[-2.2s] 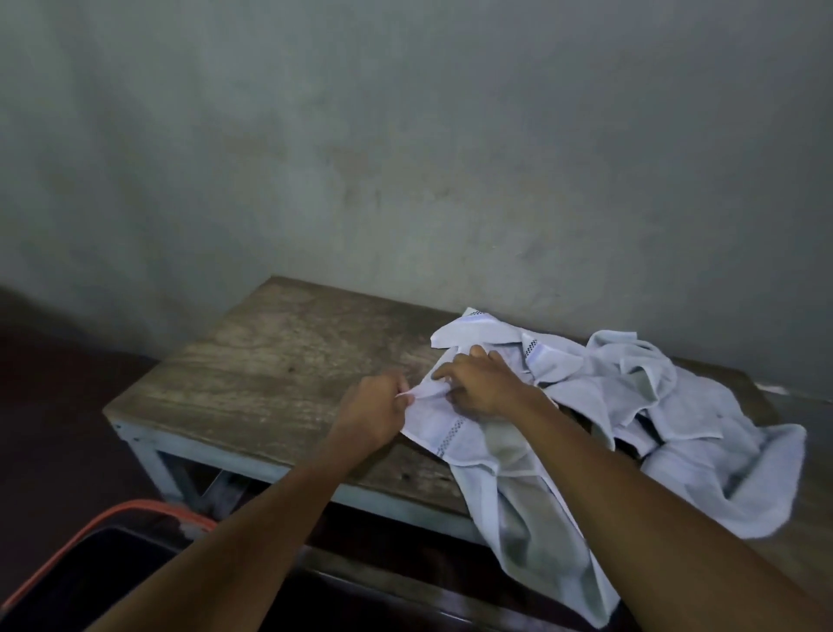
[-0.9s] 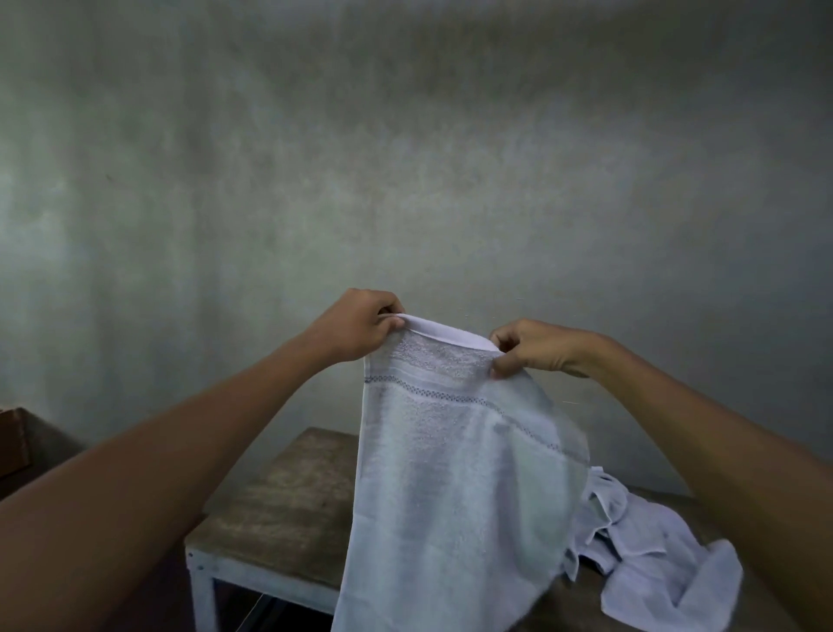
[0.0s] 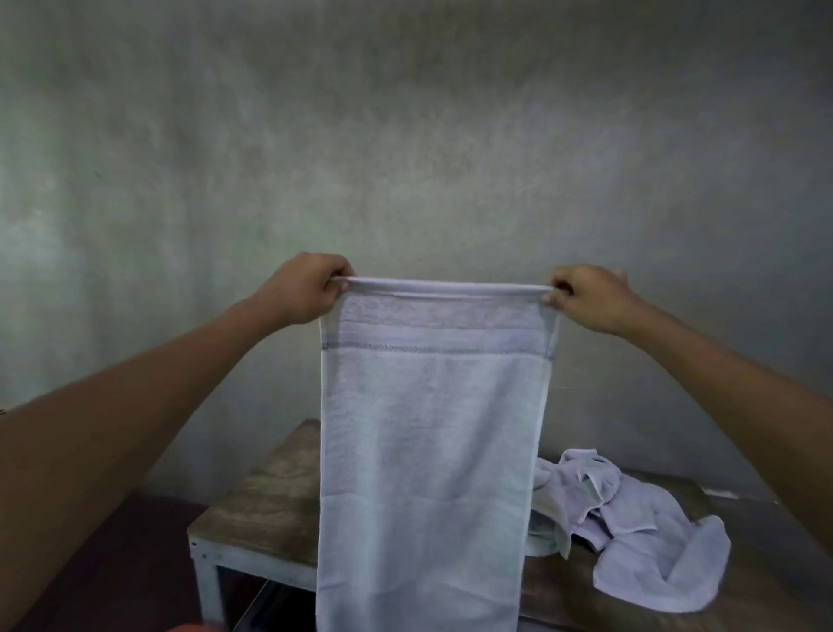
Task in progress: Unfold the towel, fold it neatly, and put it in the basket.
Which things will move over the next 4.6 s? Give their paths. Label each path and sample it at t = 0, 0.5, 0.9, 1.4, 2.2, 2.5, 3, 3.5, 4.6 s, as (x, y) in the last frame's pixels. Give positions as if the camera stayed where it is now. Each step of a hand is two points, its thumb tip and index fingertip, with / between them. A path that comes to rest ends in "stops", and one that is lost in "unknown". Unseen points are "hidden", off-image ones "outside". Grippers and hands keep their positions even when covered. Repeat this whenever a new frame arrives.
white towel with checkered stripe: (429, 489) (461, 467) (443, 456) (414, 427) (419, 509) (415, 511) (415, 513) (415, 513) (451, 380)
left hand: (338, 280)/(345, 280) (352, 250)/(354, 251) (349, 270)/(352, 276) (340, 293)/(343, 293) (342, 556)/(348, 550) (325, 545)/(331, 540) (322, 565)/(326, 553) (326, 573)/(329, 566) (317, 275)/(321, 273)
right hand: (541, 302)/(560, 309) (560, 261)/(572, 267) (537, 273)/(538, 277) (493, 291)/(491, 293) (492, 548)/(492, 552) (490, 544)/(487, 546) (500, 562)/(493, 561) (498, 575)/(492, 566) (553, 288)/(556, 290)

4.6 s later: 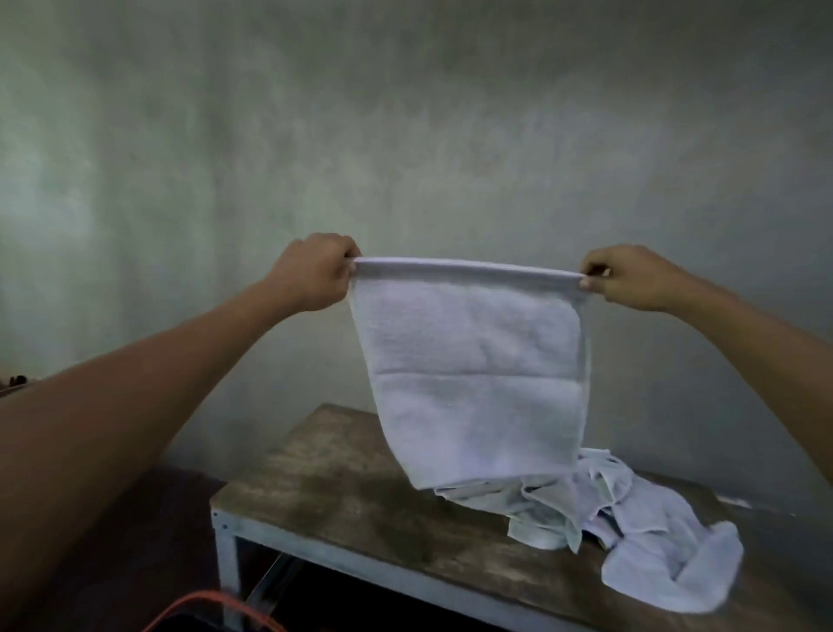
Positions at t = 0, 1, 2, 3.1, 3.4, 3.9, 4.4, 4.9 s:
white towel with checkered stripe: (475, 371) (427, 472) (422, 482) (417, 496) (419, 492) (418, 498) (415, 491) (418, 377)
left hand: (349, 262)/(352, 261) (354, 387)/(349, 385) (348, 442)/(348, 440) (337, 511)/(338, 501) (340, 497)/(334, 495) (339, 510)/(340, 502) (327, 487)/(327, 485) (314, 340)/(318, 344)
right hand: (581, 285)/(584, 288) (508, 396)/(508, 400) (496, 442)/(489, 439) (499, 547)/(490, 529) (493, 520)/(488, 515) (495, 535)/(490, 519) (496, 491)/(494, 486) (526, 357)/(524, 360)

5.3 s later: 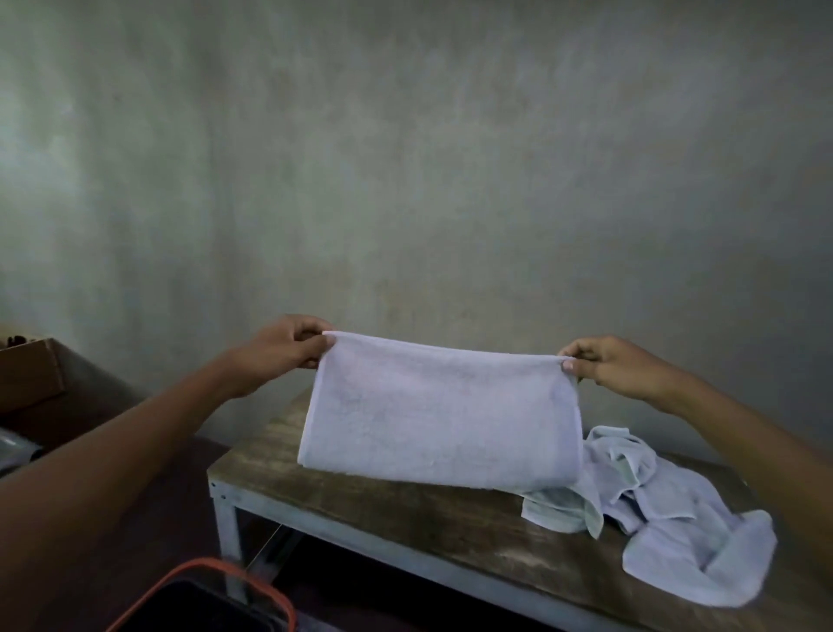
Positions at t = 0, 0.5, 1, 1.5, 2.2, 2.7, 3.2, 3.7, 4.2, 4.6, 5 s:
white towel with checkered stripe: (442, 412) (414, 477) (402, 498) (393, 489) (402, 496) (403, 498) (394, 483) (396, 484) (394, 471) (388, 477) (360, 476)
left hand: (332, 339)/(339, 345) (329, 427)/(333, 430) (334, 439)/(333, 442) (368, 473)/(363, 449) (465, 547)/(459, 523) (477, 578)/(480, 559) (448, 504)/(443, 500) (452, 513)/(450, 506) (420, 485)/(416, 480) (352, 463)/(350, 462) (304, 459)/(305, 464)
right hand: (562, 368)/(557, 373) (505, 443)/(502, 447) (477, 460)/(479, 464) (407, 487)/(425, 458) (468, 482)/(476, 481) (485, 496)/(502, 500) (479, 463)/(473, 463) (488, 475)/(483, 486) (478, 461)/(463, 450) (415, 433)/(412, 436) (363, 432)/(365, 436)

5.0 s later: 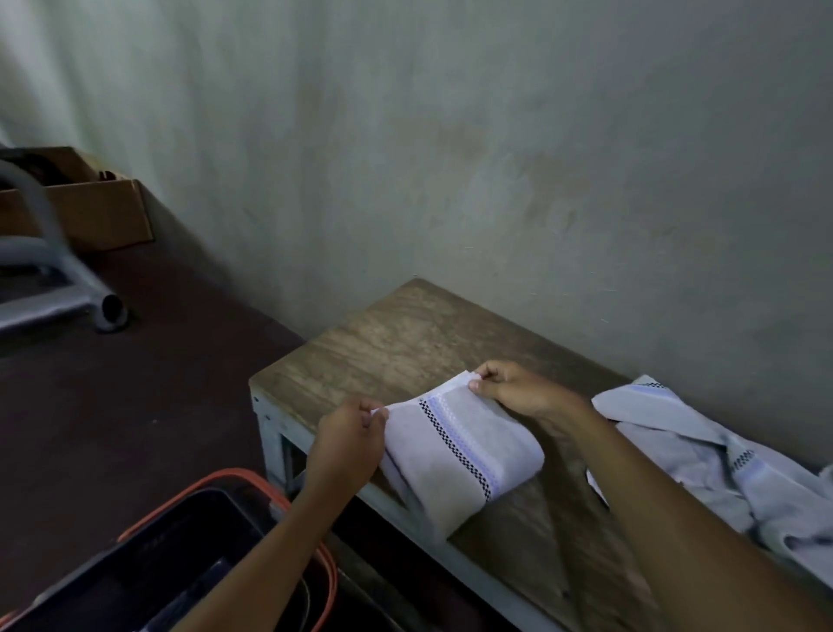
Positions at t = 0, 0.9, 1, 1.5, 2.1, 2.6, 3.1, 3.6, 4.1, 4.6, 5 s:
white towel with checkered stripe: (456, 450) (496, 492) (509, 497) (525, 507) (518, 500) (534, 518) (543, 526) stops
left hand: (379, 405)/(379, 411) (425, 444)/(405, 462) (445, 461)/(422, 480) (455, 487)/(437, 494) (447, 486)/(434, 494) (451, 497)/(461, 518) (532, 629)/(539, 583) (547, 612)/(540, 614) (549, 617)/(536, 587) (539, 596)/(520, 602) (482, 533)/(476, 570)
right hand: (467, 381)/(470, 388) (486, 421)/(479, 416) (500, 421)/(500, 411) (511, 419)/(506, 411) (497, 411)/(508, 404) (528, 468)/(532, 434) (509, 508)/(508, 446) (510, 491)/(514, 440) (513, 483)/(518, 439) (517, 480)/(523, 437) (560, 487)/(563, 457)

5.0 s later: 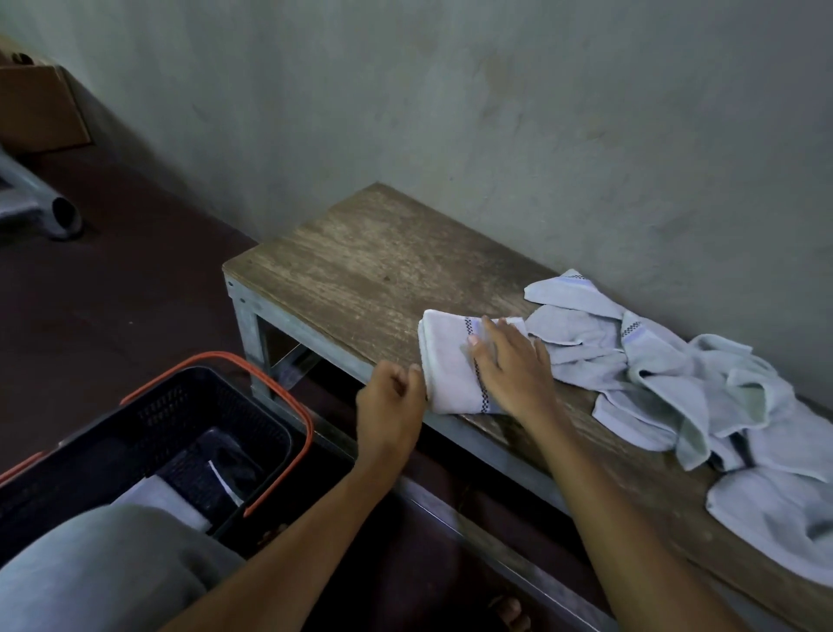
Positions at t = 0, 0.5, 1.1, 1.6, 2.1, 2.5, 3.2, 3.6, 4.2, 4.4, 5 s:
left hand: (419, 364)/(414, 387) (510, 351)/(484, 320) (504, 353)/(491, 315) (527, 350)/(512, 314) (524, 354)/(503, 316) (520, 347)/(504, 318) (518, 343)/(503, 318) (518, 344)/(504, 319) (454, 345)/(444, 315) (453, 350)/(439, 314) (438, 333)/(412, 352)
right hand: (483, 337)/(490, 320) (550, 413)/(541, 405) (508, 414)/(513, 387) (512, 403)/(512, 418) (512, 424)/(514, 430) (543, 412)/(526, 414) (508, 419)/(519, 419) (504, 410)/(523, 427) (471, 350)/(490, 326) (474, 359)/(500, 330) (513, 353)/(519, 378)

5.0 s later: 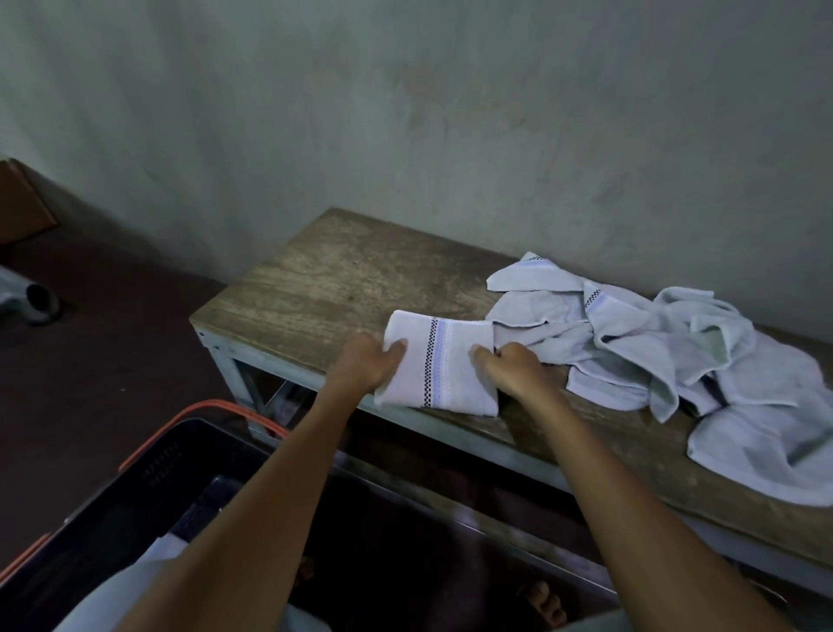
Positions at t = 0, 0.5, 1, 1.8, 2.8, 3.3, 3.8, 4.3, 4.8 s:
white towel with checkered stripe: (439, 364) (437, 359) (427, 336) outside (147, 595) (141, 590) (155, 592) (155, 612) (155, 612)
left hand: (402, 340)/(384, 363) (400, 335)/(387, 344) (360, 296)/(357, 303) outside outside (112, 595)/(85, 595) (137, 601)/(105, 611) (47, 563)/(42, 575) (223, 443)/(212, 423)
right hand: (477, 345)/(490, 366) (468, 349)/(476, 363) (472, 311)/(467, 325) (90, 464)/(96, 461) (170, 548)/(175, 541) (137, 565)/(148, 537) (154, 576)/(150, 539) (143, 521)/(159, 503) (328, 434)/(344, 427)

